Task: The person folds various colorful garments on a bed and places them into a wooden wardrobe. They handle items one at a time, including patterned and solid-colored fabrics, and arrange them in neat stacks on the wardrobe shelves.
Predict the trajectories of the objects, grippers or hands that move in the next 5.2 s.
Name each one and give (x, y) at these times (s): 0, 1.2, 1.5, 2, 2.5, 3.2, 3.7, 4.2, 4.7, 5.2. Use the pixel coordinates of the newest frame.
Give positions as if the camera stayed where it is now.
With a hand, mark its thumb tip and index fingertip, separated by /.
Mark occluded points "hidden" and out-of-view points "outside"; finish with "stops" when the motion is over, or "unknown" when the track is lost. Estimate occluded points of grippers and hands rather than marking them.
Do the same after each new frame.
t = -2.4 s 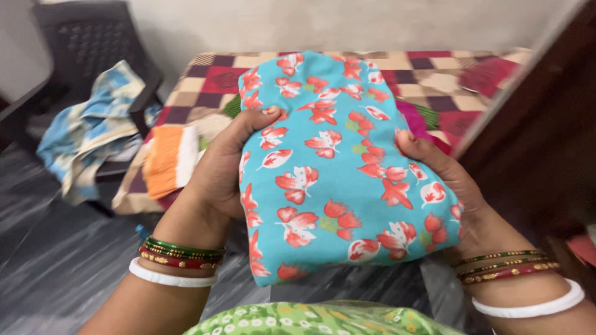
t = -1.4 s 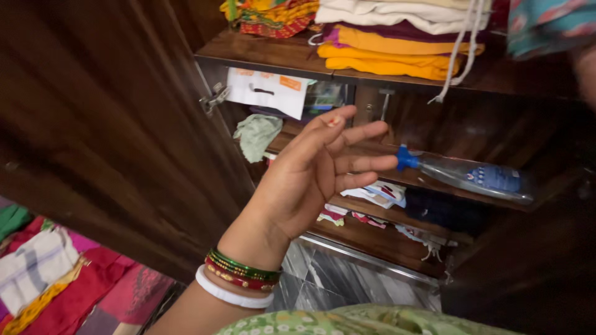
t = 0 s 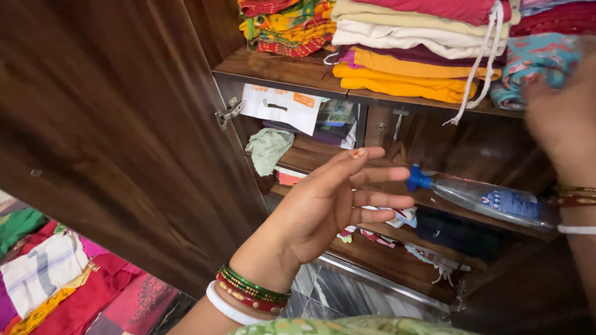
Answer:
white cloth with blue stripes: (42, 272) (42, 272) (42, 272) (42, 272) (52, 265) (48, 265) (52, 254) outside outside outside
left hand: (358, 152)/(383, 151) outside outside outside outside outside outside outside outside outside
right hand: (510, 98)/(551, 71) (147, 217)/(156, 213) (23, 283)/(30, 285) (12, 277)/(15, 282) (24, 306)/(30, 296) (41, 304)/(11, 314) (34, 271)/(47, 258) outside outside (100, 249)/(102, 247)

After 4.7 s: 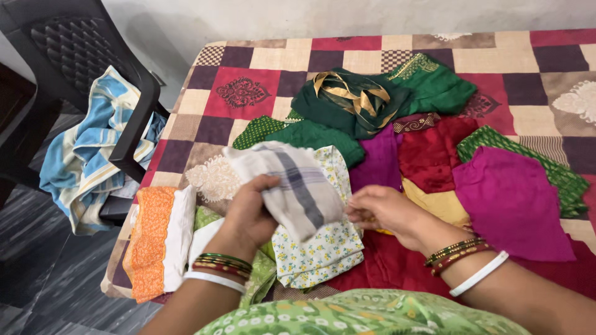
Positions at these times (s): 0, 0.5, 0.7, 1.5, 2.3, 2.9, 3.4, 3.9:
white cloth with blue stripes: (291, 186) (295, 165) (332, 158) (366, 155) outside outside hidden hidden
magenta folded cloth: (510, 203) (510, 203) (516, 187) (530, 193) outside hidden hidden hidden
left hand: (276, 178)/(287, 169) (276, 152)/(289, 143) (316, 145)/(330, 141) (350, 138)/(366, 135) outside/(326, 301) outside unknown
right hand: (354, 201)/(351, 207) (464, 206)/(466, 203) (468, 213)/(472, 203) (522, 195)/(522, 191) outside/(570, 285) unknown

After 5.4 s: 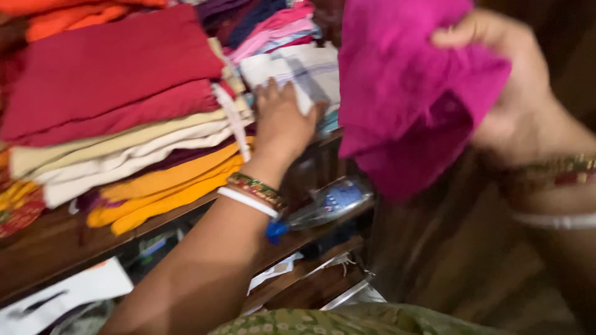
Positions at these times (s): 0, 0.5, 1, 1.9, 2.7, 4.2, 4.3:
white cloth with blue stripes: (296, 76) (335, 77) (368, 71) (368, 71) hidden hidden hidden
magenta folded cloth: (414, 88) (287, 22) (310, 74) (314, 73) (281, 86) hidden hidden
left hand: (321, 105)/(286, 82) (340, 117)/(313, 86) (337, 120)/(318, 94) (342, 174)/(314, 119) (333, 294)/(207, 251) unknown
right hand: (449, 28)/(413, 27) outside (334, 34)/(333, 31) (277, 98)/(280, 70) (248, 105)/(262, 51) unknown

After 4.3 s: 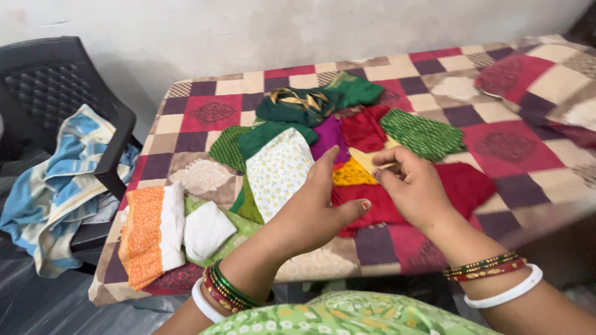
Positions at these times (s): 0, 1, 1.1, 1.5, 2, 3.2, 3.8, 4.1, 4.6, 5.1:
red satin blouse with patterned border: (364, 128) (364, 128) (364, 128) (381, 136) (369, 109) (365, 140) (375, 154) (349, 147) (332, 98) (309, 188)
left hand: (366, 205)/(333, 147) (392, 109)/(372, 85) (390, 105)/(371, 83) (380, 106)/(365, 88) (375, 112)/(368, 105) (310, 88)/(313, 75) (311, 99)/(307, 91) (299, 69)/(290, 60) (277, 30)/(295, 5) (244, 210)/(261, 201)
right hand: (377, 174)/(376, 165) (389, 153)/(392, 156) (387, 151)/(393, 148) (379, 151)/(397, 133) (372, 123)/(372, 118) (380, 95)/(340, 66) (393, 105)/(355, 69) (375, 130)/(357, 123) (357, 65)/(361, 60) (319, 223)/(312, 210)

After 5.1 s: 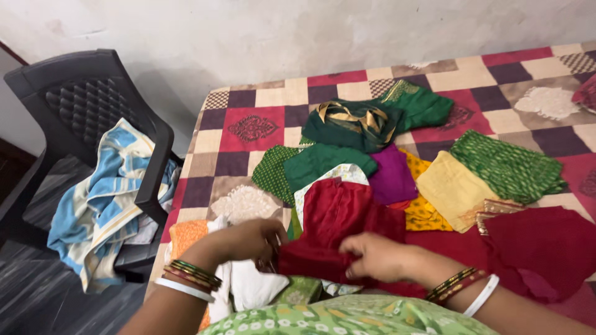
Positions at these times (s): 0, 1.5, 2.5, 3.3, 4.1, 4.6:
red satin blouse with patterned border: (340, 228) (391, 211) (418, 127) (447, 137) (471, 173) (410, 176)
left hand: (265, 259)/(284, 248) (337, 226)/(347, 226) (346, 185)/(338, 172) (372, 194)/(374, 170) (393, 173)/(419, 147) (394, 131)/(414, 123)
right hand: (349, 277)/(341, 257) (379, 226)/(363, 216) (440, 132)/(425, 119) (482, 116)/(458, 107) (515, 97)/(509, 92) (410, 174)/(395, 129)

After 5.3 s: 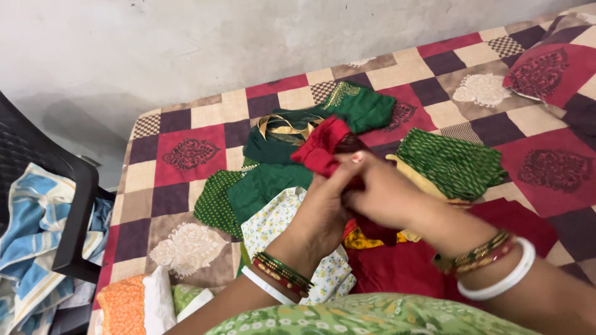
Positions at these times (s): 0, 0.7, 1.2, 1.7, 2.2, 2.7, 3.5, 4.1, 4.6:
red satin blouse with patterned border: (340, 163) (358, 171) (370, 158) (377, 158) (360, 175) (277, 253) outside hidden hidden
green cloth with gold leaf pattern: (452, 166) (452, 166) (440, 149) (433, 150) (454, 165) (467, 245) hidden hidden hidden
left hand: (351, 163)/(353, 158) (335, 154)/(351, 154) (350, 142)/(363, 142) (356, 143)/(366, 144) (335, 158)/(351, 155) (236, 241)/(256, 221) outside unknown
right hand: (346, 192)/(339, 155) (427, 186)/(434, 163) (441, 155)/(450, 148) (434, 177)/(441, 173) (454, 185)/(461, 180) (449, 193)/(446, 183) outside unknown

